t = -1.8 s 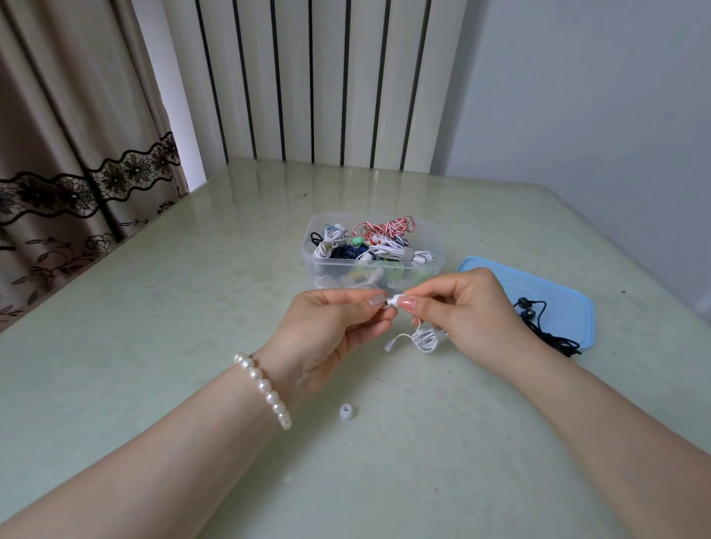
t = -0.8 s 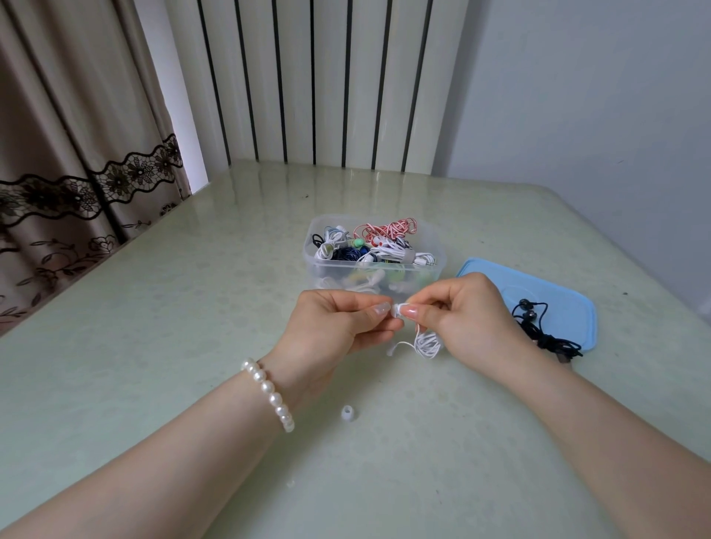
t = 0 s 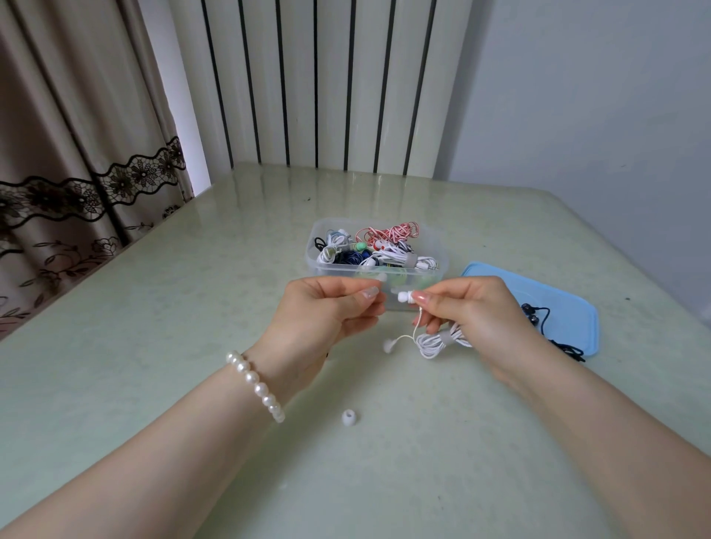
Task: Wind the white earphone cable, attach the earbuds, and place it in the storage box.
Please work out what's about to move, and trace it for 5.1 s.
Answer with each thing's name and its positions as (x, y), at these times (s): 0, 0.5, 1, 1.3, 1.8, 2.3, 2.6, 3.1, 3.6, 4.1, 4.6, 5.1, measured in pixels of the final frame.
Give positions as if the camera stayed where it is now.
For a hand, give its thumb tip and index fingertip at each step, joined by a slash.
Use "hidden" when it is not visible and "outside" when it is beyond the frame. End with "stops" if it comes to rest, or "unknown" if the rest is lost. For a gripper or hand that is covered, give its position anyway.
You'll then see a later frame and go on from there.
white wired earphones: (433, 341) (434, 341) (437, 343) (484, 372) (413, 360) (408, 357) (428, 339) (422, 350) (422, 350) (422, 350) (419, 350) (427, 351)
white silicone ear tip: (402, 297) (405, 290) (399, 308) (412, 366) (387, 375) (387, 375) (396, 380) stops
white silicone ear tip: (349, 417) (349, 417) (349, 417) (349, 417) (356, 417) (373, 305) (382, 304) (383, 314) (384, 317) (389, 321) (395, 318) (392, 306)
left hand: (374, 298)/(384, 292) (396, 331)/(420, 292) (384, 303)/(391, 299) (378, 390)/(375, 373) (367, 419)/(363, 406) (372, 309)/(375, 305) (373, 313)/(383, 304) (379, 321)/(384, 311) (381, 320)/(387, 314) (381, 323)/(386, 318) (386, 324)/(394, 317) (381, 310)/(389, 301)
right hand: (409, 294)/(410, 309) (409, 288)/(411, 299) (402, 307)/(408, 328) (411, 370)/(418, 365) (389, 335)/(391, 340) (388, 331)/(387, 329) (408, 300)/(397, 286) (393, 318)/(398, 315) (395, 319)/(396, 319) (396, 319)/(398, 322) (400, 313)/(401, 321) (402, 306)/(402, 305)

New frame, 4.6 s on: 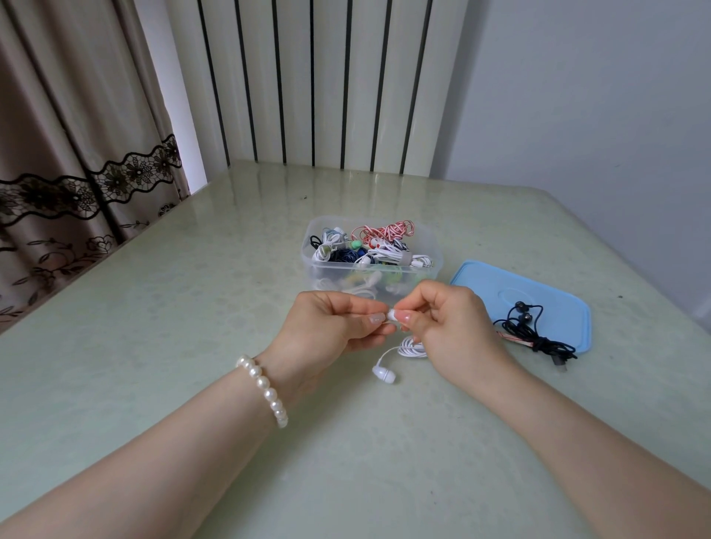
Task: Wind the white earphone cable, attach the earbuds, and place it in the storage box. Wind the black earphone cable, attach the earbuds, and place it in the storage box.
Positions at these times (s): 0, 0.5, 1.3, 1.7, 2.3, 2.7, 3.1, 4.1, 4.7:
white wired earphones: (413, 348) (421, 348) (422, 346) (408, 335) (436, 197) (410, 219) (385, 239) (395, 237) (395, 237)
black wired earphones: (535, 336) (535, 336) (535, 336) (535, 336) (535, 336) (535, 336) (535, 338) (534, 342) (437, 342)
white silicone ear tip: (390, 316) (386, 304) (349, 346) (349, 346) hidden hidden hidden hidden hidden
left hand: (381, 322)/(389, 315) (376, 308)/(384, 299) (355, 296)/(358, 291) (337, 306)/(337, 302) (353, 315)/(353, 310) (359, 315)/(357, 311) (361, 321)/(359, 319) (325, 313)/(324, 313) (329, 344)/(341, 334)
right hand: (395, 311)/(395, 319) (397, 304)/(396, 303) (417, 315)/(418, 313) (410, 346)/(414, 338) (427, 195)/(438, 188) (407, 227)/(414, 217) (421, 245)/(409, 244) (501, 315)/(501, 322) (414, 314)/(409, 294)

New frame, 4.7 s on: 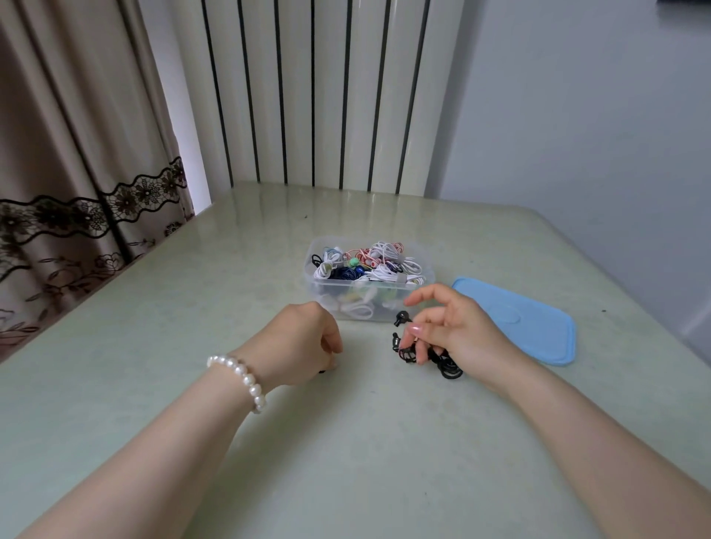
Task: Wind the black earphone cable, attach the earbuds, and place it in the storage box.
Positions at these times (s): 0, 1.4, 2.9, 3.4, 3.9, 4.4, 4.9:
black wired earphones: (428, 352) (393, 331) (384, 334) (387, 338) (392, 343) (381, 338) (391, 346)
left hand: (330, 357)/(341, 347) (383, 338)/(399, 332) (387, 334)/(397, 327) (387, 335)/(396, 329) (389, 344)/(396, 332) (391, 333)/(394, 324) (385, 327)/(393, 314)
right hand: (409, 328)/(404, 309) (388, 332)/(390, 340) (399, 319)/(407, 351) (403, 320)/(409, 354) (399, 321)/(405, 358) (398, 318)/(392, 344) (392, 310)/(394, 338)

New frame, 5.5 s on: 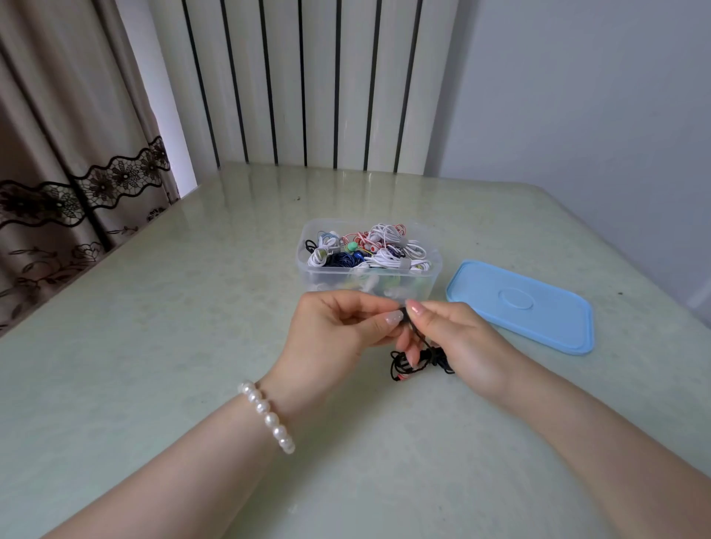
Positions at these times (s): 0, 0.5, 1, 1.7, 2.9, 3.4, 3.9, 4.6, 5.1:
black wired earphones: (420, 359) (424, 359) (404, 360) (420, 366) (411, 362) (414, 362) (410, 366) (402, 361) (403, 361)
black silicone ear tip: (402, 315) (383, 357) (371, 385) (379, 396) (391, 439) stops
left hand: (399, 320)/(412, 320) (385, 363)/(386, 346) (363, 355)/(371, 355) (340, 358)/(343, 356) (386, 327)/(391, 304) (389, 319)/(398, 314) stops
right hand: (404, 295)/(399, 347) (441, 309)/(447, 324) (392, 332)/(396, 331) (396, 335)/(403, 323) (413, 324)/(398, 306) (400, 330)/(401, 304) (408, 323)/(391, 315) (410, 322)/(398, 308) (406, 322)/(400, 314)

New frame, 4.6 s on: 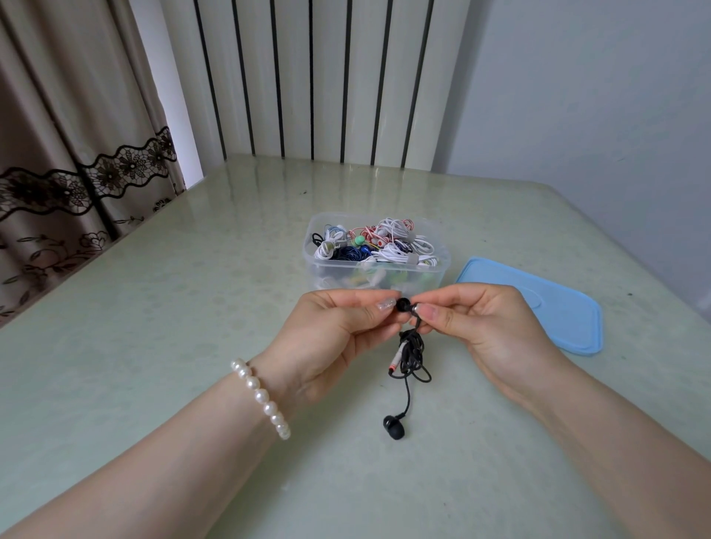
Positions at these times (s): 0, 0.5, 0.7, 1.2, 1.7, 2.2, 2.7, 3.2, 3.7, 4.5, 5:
black wired earphones: (409, 356) (409, 356) (409, 358) (409, 363) (413, 361) (421, 360) (423, 361) (414, 359) (414, 357) (413, 355) (419, 360)
left hand: (392, 312)/(404, 303) (392, 316)/(403, 307) (393, 318)/(405, 308) (395, 323)/(407, 311) (397, 323)/(412, 310) (398, 317)/(413, 301) (399, 319)/(408, 305) (403, 313)/(411, 303) (409, 301)/(419, 294) (396, 309)/(399, 292) (401, 317)/(416, 308)
right hand: (418, 316)/(406, 303) (413, 317)/(408, 309) (412, 317)/(408, 312) (412, 319)/(410, 320) (410, 315)/(412, 317) (414, 306)/(412, 307) (421, 304)/(403, 305) (408, 305)/(403, 305) (409, 294)/(409, 296) (405, 301)/(399, 292) (406, 303)/(393, 293)

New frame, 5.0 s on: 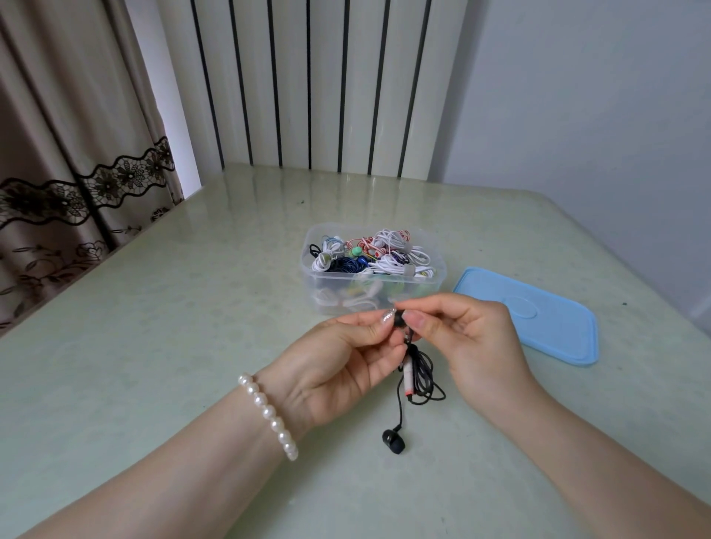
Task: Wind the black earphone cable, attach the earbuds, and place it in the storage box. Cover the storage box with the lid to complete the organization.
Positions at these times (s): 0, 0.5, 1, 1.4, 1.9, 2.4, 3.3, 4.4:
black wired earphones: (417, 373) (411, 368) (399, 369) (369, 366) (375, 328) (356, 194) (355, 256) hidden
black silicone ear tip: (397, 446) (397, 445) (396, 444) (389, 435) (376, 397) hidden hidden hidden
black silicone ear tip: (398, 318) (401, 310) (396, 316) (367, 312) (363, 280) hidden hidden hidden
left hand: (398, 330)/(413, 322) (396, 317)/(404, 312) (392, 320)/(401, 318) (361, 317)/(370, 312) (356, 281)/(363, 278) (320, 219)/(328, 207) (346, 255)/(355, 264) (414, 290)/(407, 246)
right hand: (403, 316)/(390, 306) (404, 306)/(401, 300) (399, 311)/(391, 306) (363, 347)/(388, 344) (372, 346)/(379, 303) (356, 207)/(369, 172) (367, 258)/(358, 246) (477, 326)/(476, 320)

